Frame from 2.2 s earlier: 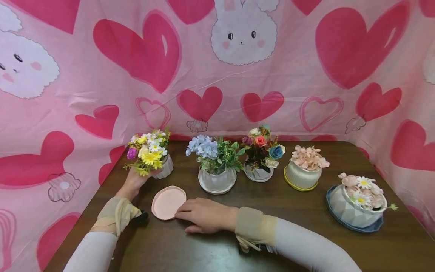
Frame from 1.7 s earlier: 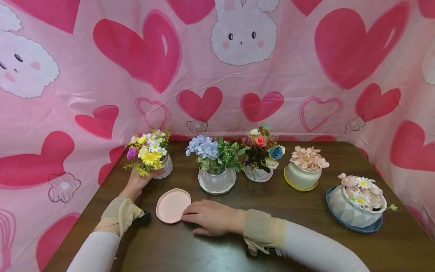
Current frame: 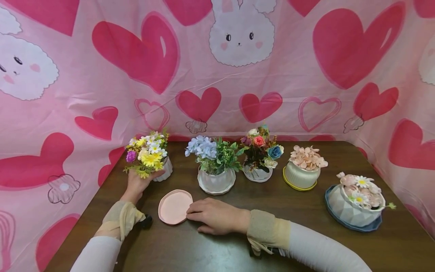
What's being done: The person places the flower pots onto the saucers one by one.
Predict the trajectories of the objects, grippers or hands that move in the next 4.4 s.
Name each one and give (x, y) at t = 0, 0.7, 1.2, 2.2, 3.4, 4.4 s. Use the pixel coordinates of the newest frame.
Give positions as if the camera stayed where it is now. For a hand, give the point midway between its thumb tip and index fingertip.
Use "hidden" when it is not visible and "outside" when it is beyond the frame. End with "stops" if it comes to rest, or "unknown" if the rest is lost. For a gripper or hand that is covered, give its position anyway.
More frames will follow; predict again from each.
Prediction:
left hand: (152, 160) (146, 161) (147, 161) (147, 162) (146, 166) (148, 169)

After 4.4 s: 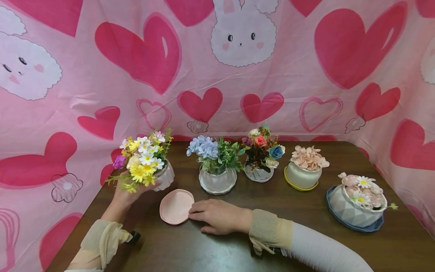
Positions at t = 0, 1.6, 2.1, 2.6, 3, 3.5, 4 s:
pale pot with yellow, white and purple flowers: (148, 164) (149, 169) (150, 170) (151, 173) (151, 174) (153, 176) (155, 177)
left hand: (150, 169) (150, 172) (151, 173) (151, 176) (152, 178) (154, 179) (155, 180)

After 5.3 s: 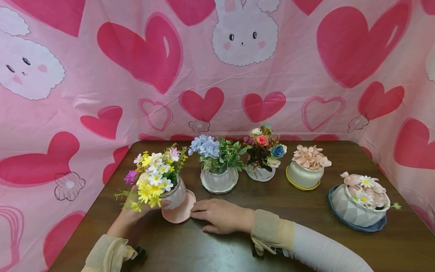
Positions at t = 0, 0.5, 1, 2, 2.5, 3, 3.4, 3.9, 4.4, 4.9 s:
pale pot with yellow, white and purple flowers: (159, 181) (161, 183) (162, 185) (163, 187) (163, 189) (164, 190) (165, 191) (166, 191) stops

